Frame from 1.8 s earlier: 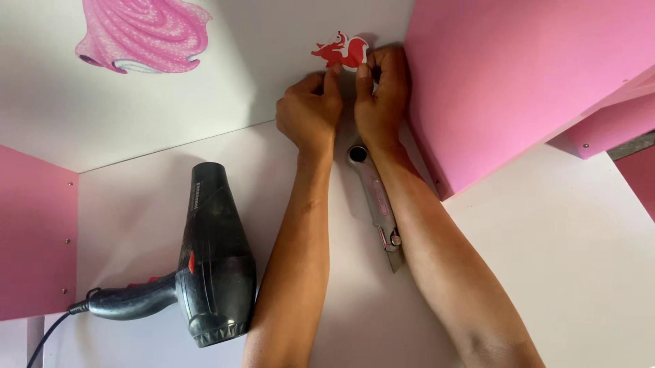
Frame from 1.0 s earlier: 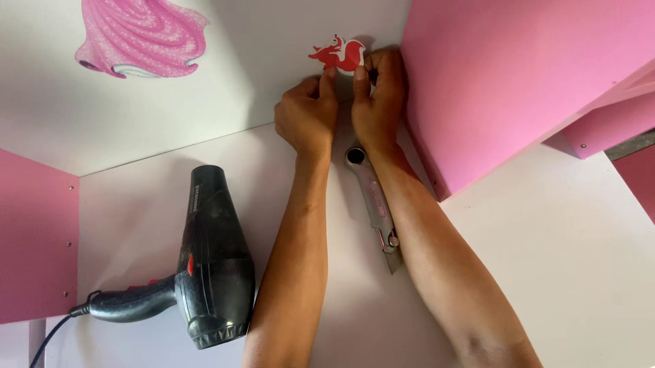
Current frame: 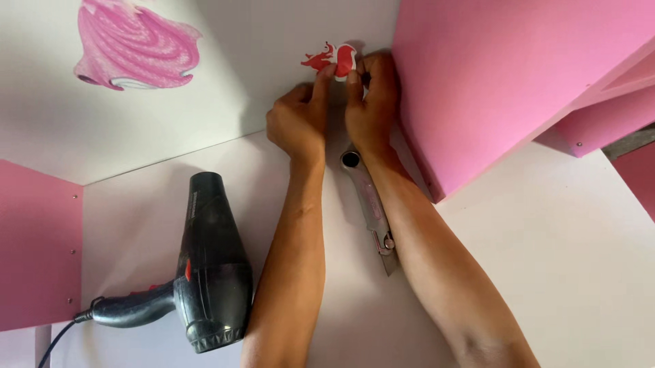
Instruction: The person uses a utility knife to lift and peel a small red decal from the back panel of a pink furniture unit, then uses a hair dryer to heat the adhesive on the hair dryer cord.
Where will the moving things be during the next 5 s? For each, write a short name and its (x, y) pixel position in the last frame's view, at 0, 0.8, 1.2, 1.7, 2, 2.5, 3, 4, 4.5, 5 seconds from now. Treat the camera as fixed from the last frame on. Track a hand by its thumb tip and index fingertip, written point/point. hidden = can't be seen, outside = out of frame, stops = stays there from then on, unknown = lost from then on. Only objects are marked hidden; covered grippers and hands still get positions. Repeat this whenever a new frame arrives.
left hand: (332, 65)/(323, 102) (328, 67)/(321, 105) (326, 68)/(319, 107) (328, 68)/(320, 100) (329, 68)/(321, 99) (317, 55)/(273, 21) (342, 56)/(289, 6) (339, 53)/(289, 6) (355, 57)/outside (350, 48)/outside
right hand: (356, 73)/(357, 77) (355, 70)/(357, 75) (354, 72)/(358, 74) (354, 71)/(357, 74) (352, 73)/(353, 76) (355, 75)/(359, 75) (357, 71)/(359, 73) (362, 69)/(364, 75) (360, 89)/(365, 88) (359, 87)/(365, 86)

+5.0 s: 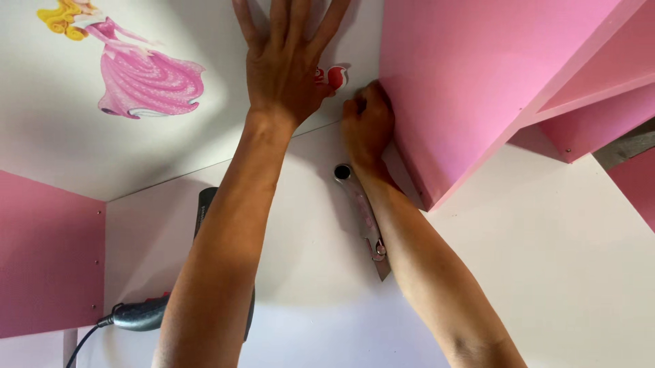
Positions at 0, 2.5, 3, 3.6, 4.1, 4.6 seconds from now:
left hand: (340, 72)/outside (335, 69)/outside (328, 64)/(322, 33) (345, 249)/(358, 261) stops
right hand: (352, 105)/(358, 104) (354, 108)/(362, 108) (354, 106)/(357, 104) (335, 80)/(351, 102) (345, 76)/(350, 114) (362, 83)/(353, 103)

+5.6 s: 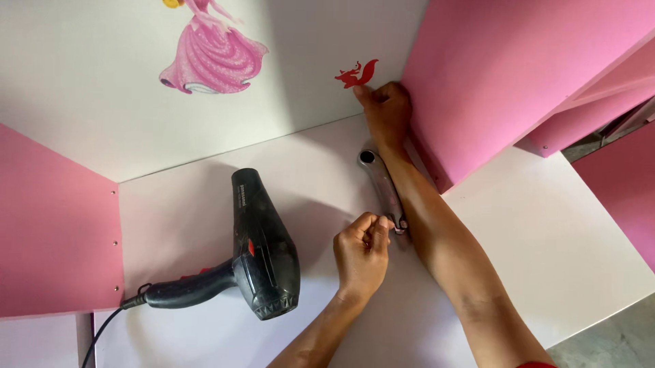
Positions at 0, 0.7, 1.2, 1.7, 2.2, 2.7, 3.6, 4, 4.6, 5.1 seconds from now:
right hand: (359, 84)/(375, 98) (362, 87)/(375, 100) (360, 86)/(373, 98) (376, 55)/(376, 93) (386, 55)/(380, 90) (373, 78)/(375, 95) (354, 80)/(377, 94) (354, 85)/(372, 96) (370, 79)/(375, 94) (353, 89)/(372, 99)

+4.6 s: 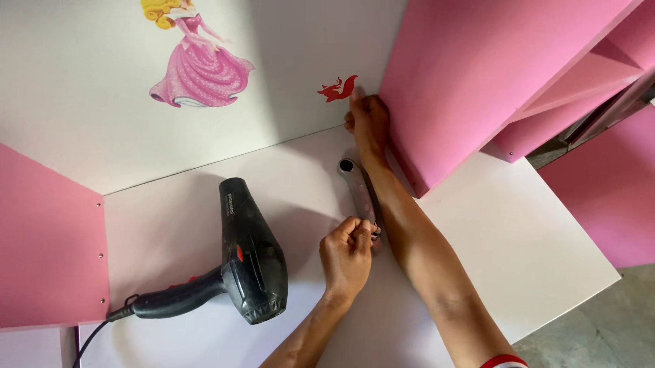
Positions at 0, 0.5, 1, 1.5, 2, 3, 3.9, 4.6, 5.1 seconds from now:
silver utility knife: (361, 200) (361, 200) (361, 200) (361, 200) (361, 200) (345, 256) outside outside outside
left hand: (364, 223)/(374, 234) (363, 222)/(375, 232) (364, 222)/(374, 233) (364, 223)/(376, 234) (365, 222)/(374, 237) (338, 292)/(326, 278) outside (326, 305)/(316, 267) (322, 203)/(314, 187)
right hand: (351, 93)/(356, 107) (335, 102)/(353, 111) (345, 100)/(353, 109) (341, 76)/(358, 96) (364, 139)/(360, 136) (390, 331)/(397, 286) (387, 305)/(400, 263) (313, 145)/(329, 104) (318, 145)/(327, 99)

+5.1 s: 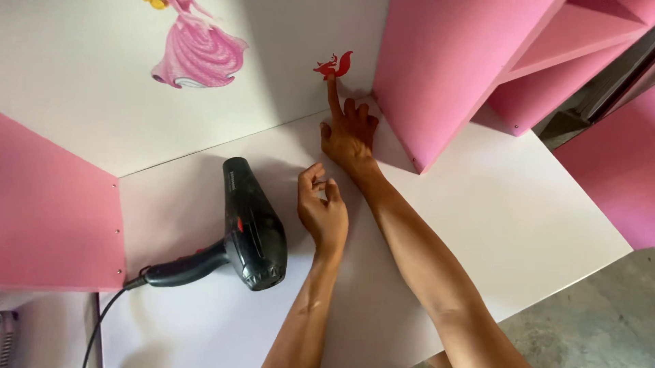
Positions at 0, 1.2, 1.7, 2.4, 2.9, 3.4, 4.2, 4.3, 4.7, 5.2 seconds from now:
black hair dryer: (251, 233) (255, 224) (242, 218) (249, 217) (346, 200) (368, 134) (375, 122) (375, 122) (381, 124) (385, 120)
left hand: (328, 183)/(320, 167) (250, 234)/(250, 203) (228, 258)/(213, 229) outside (111, 346)/(95, 324) (196, 246)/(179, 212) (264, 200)/(278, 184) (264, 198)/(278, 183) (270, 195)/(278, 179) (280, 197)/(287, 181)
right hand: (324, 127)/(331, 79) (334, 160)/(337, 142) (321, 301)/(321, 271) (200, 236)/(218, 242) (296, 204)/(298, 198) (318, 142)/(344, 130) (329, 144)/(335, 128) (329, 145)/(335, 130) (331, 141)/(339, 125) (341, 134)/(363, 131)

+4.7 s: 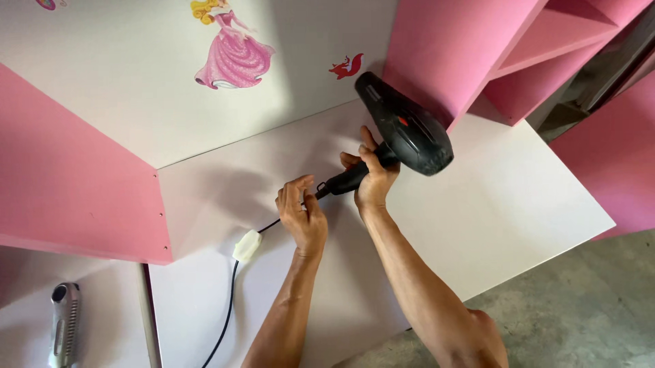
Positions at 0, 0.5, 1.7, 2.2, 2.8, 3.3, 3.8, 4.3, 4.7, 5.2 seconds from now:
right hand: (360, 146)/(367, 132) (369, 139)/(386, 136) (359, 147)/(380, 133) (360, 149)/(379, 134) (357, 150)/(376, 134) (357, 151)/(375, 133) (355, 152)/(371, 130) (355, 151)/(372, 128) (359, 149)/(374, 131) (362, 147)/(379, 132)

